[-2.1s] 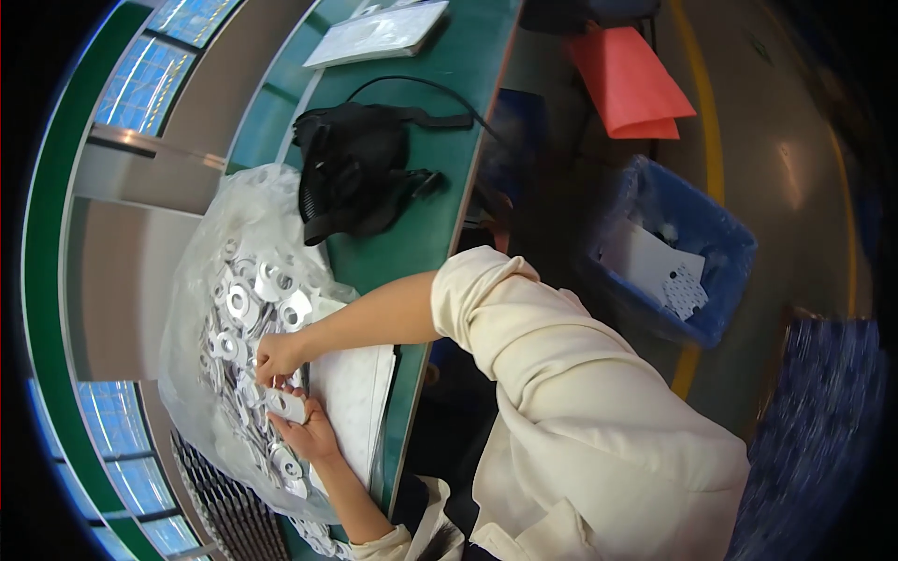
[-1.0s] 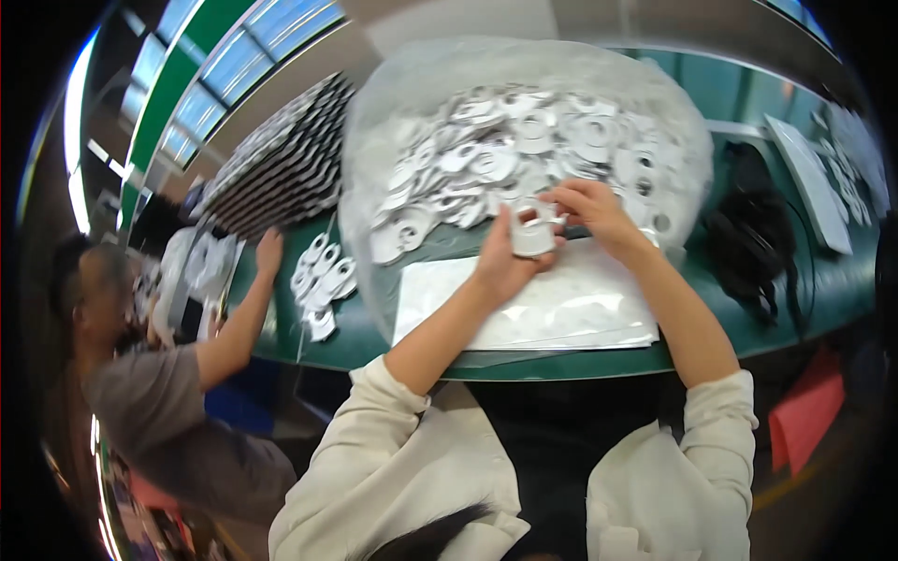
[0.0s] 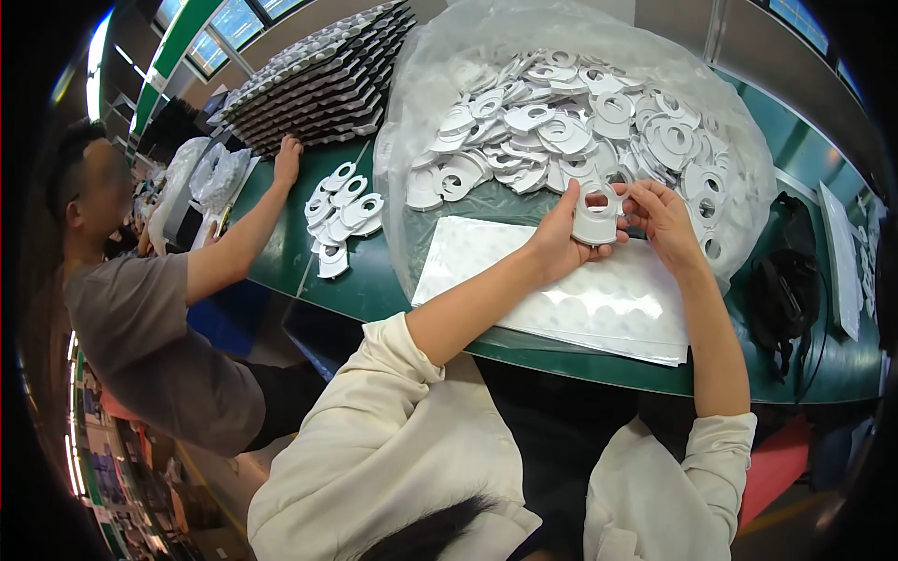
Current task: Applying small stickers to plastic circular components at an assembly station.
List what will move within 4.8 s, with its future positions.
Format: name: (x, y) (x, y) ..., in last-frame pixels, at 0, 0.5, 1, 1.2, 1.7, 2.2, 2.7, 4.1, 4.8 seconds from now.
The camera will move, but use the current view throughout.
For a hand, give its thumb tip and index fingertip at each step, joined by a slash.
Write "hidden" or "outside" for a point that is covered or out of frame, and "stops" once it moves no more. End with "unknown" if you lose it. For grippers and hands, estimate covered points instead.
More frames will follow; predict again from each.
left hand: (567, 180)/(608, 200) (568, 180)/(607, 199) (566, 180)/(605, 199) (566, 181)/(605, 200) (568, 179)/(605, 199) (567, 180)/(605, 200) (567, 181)/(603, 202) (563, 181)/(607, 210) (593, 206)/(608, 211)
right hand: (634, 187)/(618, 190) (634, 188)/(619, 192) (633, 188)/(618, 191) (634, 188)/(619, 191) (633, 187)/(619, 192) (633, 188)/(621, 193) (630, 190)/(615, 192) (612, 208)/(610, 210) (610, 208)/(609, 213)

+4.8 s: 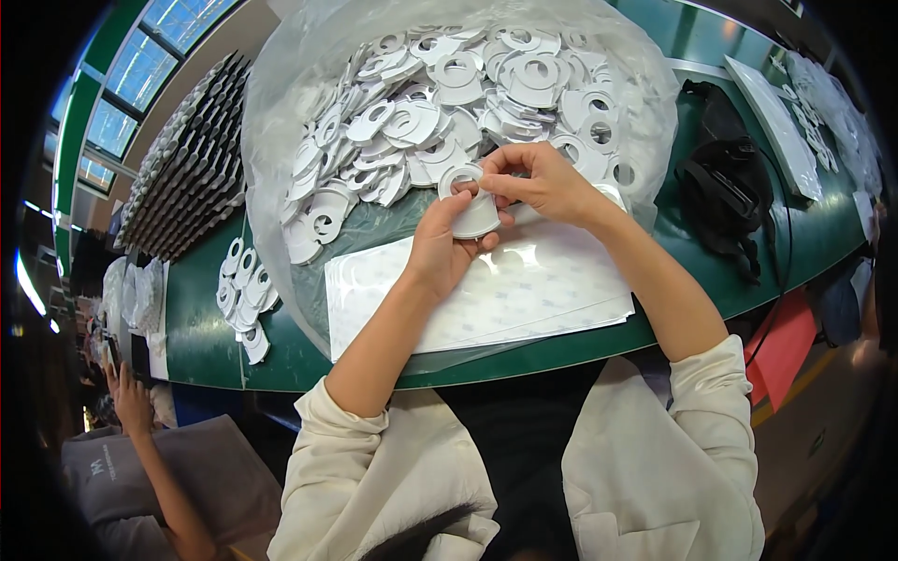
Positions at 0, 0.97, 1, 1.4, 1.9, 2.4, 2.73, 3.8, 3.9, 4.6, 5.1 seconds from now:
white plastic plate with round hole: (470, 203) (477, 206) (477, 207) (484, 213) (481, 218) (441, 206) (442, 212) (478, 210) stops
translucent ring sticker: (463, 184) (475, 192) (474, 192) (482, 196) (484, 202) hidden hidden (476, 195) stops
left hand: (465, 187)/(486, 184) (477, 195)/(483, 183) (478, 195)/(484, 183) (469, 186)/(489, 180) (425, 174)/(484, 175) (414, 171)/(450, 178) (409, 178)/(439, 173) (413, 177)/(478, 167) (416, 177)/(479, 168) (427, 178)/(482, 172) (413, 177)/(485, 172)
right hand: (483, 182)/(486, 186) (488, 171)/(483, 165) (489, 172)/(484, 168) (492, 178)/(501, 179) (484, 214)/(518, 187) (450, 191)/(459, 186) (441, 187)/(457, 188) (502, 176)/(488, 169) (503, 178)/(492, 171) (502, 203)/(506, 185) (498, 180)/(504, 167)

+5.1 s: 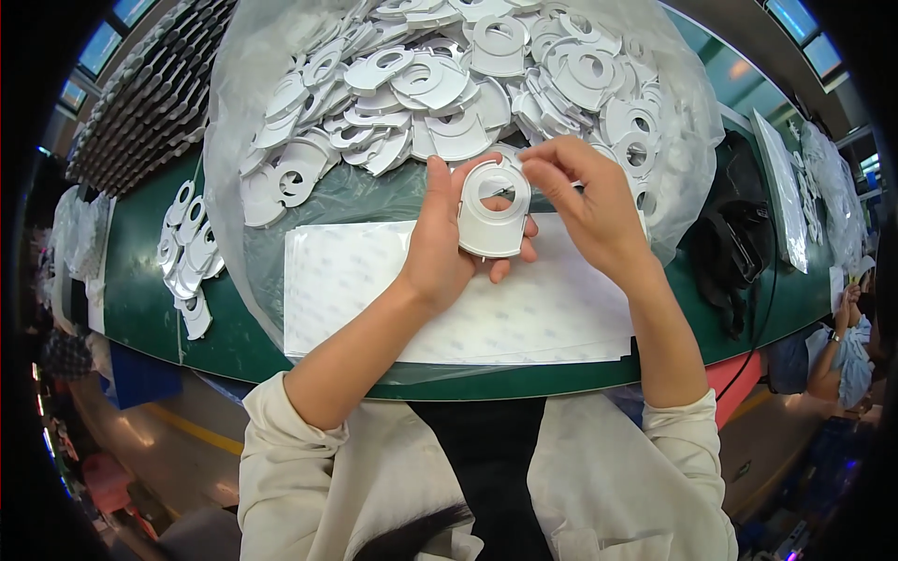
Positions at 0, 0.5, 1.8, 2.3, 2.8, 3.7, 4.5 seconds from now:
white plastic plate with round hole: (494, 210) (385, 163) hidden hidden hidden hidden hidden
translucent ring sticker: (495, 194) (381, 142) hidden hidden hidden hidden hidden
left hand: (427, 150)/(504, 161) (360, 139)/(385, 103) (396, 178)/(377, 141) (417, 129)/(385, 98) (465, 86)/(433, 68) (406, 148)/(458, 154) (411, 149)/(468, 150)
right hand: (527, 179)/(534, 164) (538, 173)/(537, 153) (552, 216)/(552, 204) (512, 274)/(508, 259) (501, 276)/(500, 258) (493, 300)/(492, 263) (493, 292)/(480, 274)

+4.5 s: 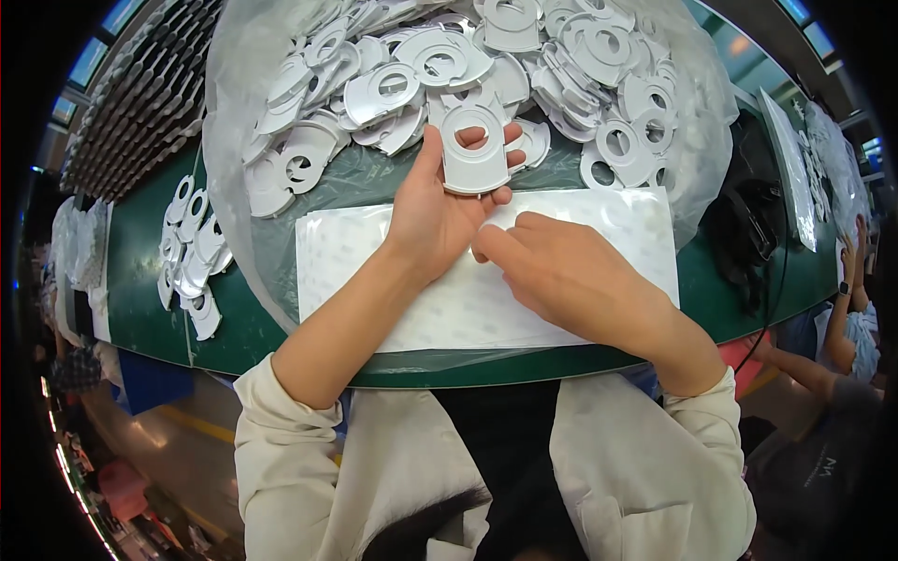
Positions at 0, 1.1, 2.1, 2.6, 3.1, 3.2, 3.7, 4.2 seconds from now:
white plastic plate with round hole: (473, 149) (493, 163) (491, 164) (492, 165) (503, 180) (505, 184) (508, 194) (453, 137)
translucent ring sticker: hidden (521, 124) (496, 145) (496, 148) (509, 162) (509, 166) (516, 175) (461, 118)
left hand: (426, 126)/(486, 126) (444, 127)/(526, 153) (439, 129)/(519, 153) (439, 131)/(517, 154) (448, 132)/(530, 173) (451, 133)/(532, 180) (452, 126)/(534, 196) (402, 98)/(462, 111)
right hand: (518, 271)/(505, 253) (556, 126)/(551, 135) (524, 147)/(525, 152) (528, 150)/(537, 141) (535, 145)/(536, 145) (532, 146)/(540, 152) (538, 182)/(567, 169) (548, 148)/(552, 136)

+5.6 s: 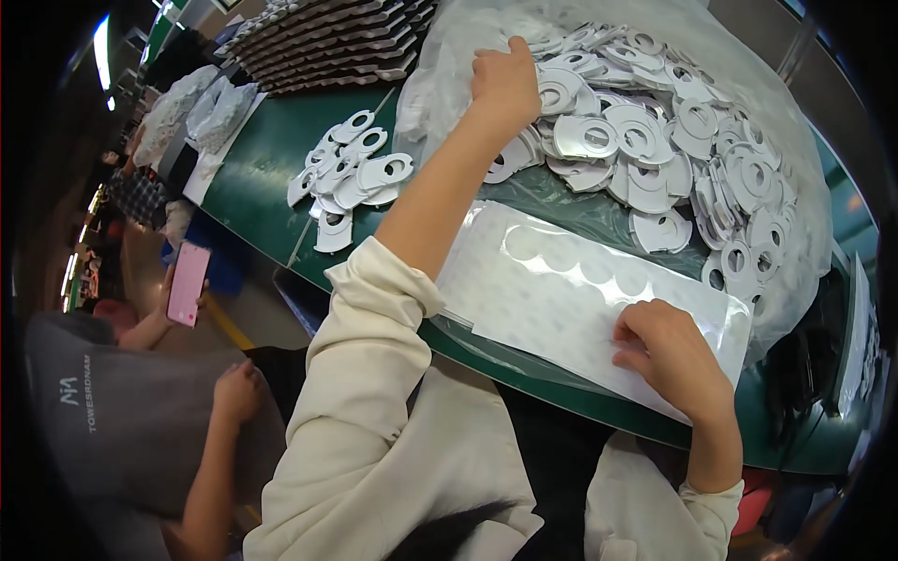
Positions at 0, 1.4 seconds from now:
left hand: (530, 92)/(508, 57) (628, 200)/(672, 243)
right hand: (623, 361)/(630, 340) (709, 245)/(706, 246)

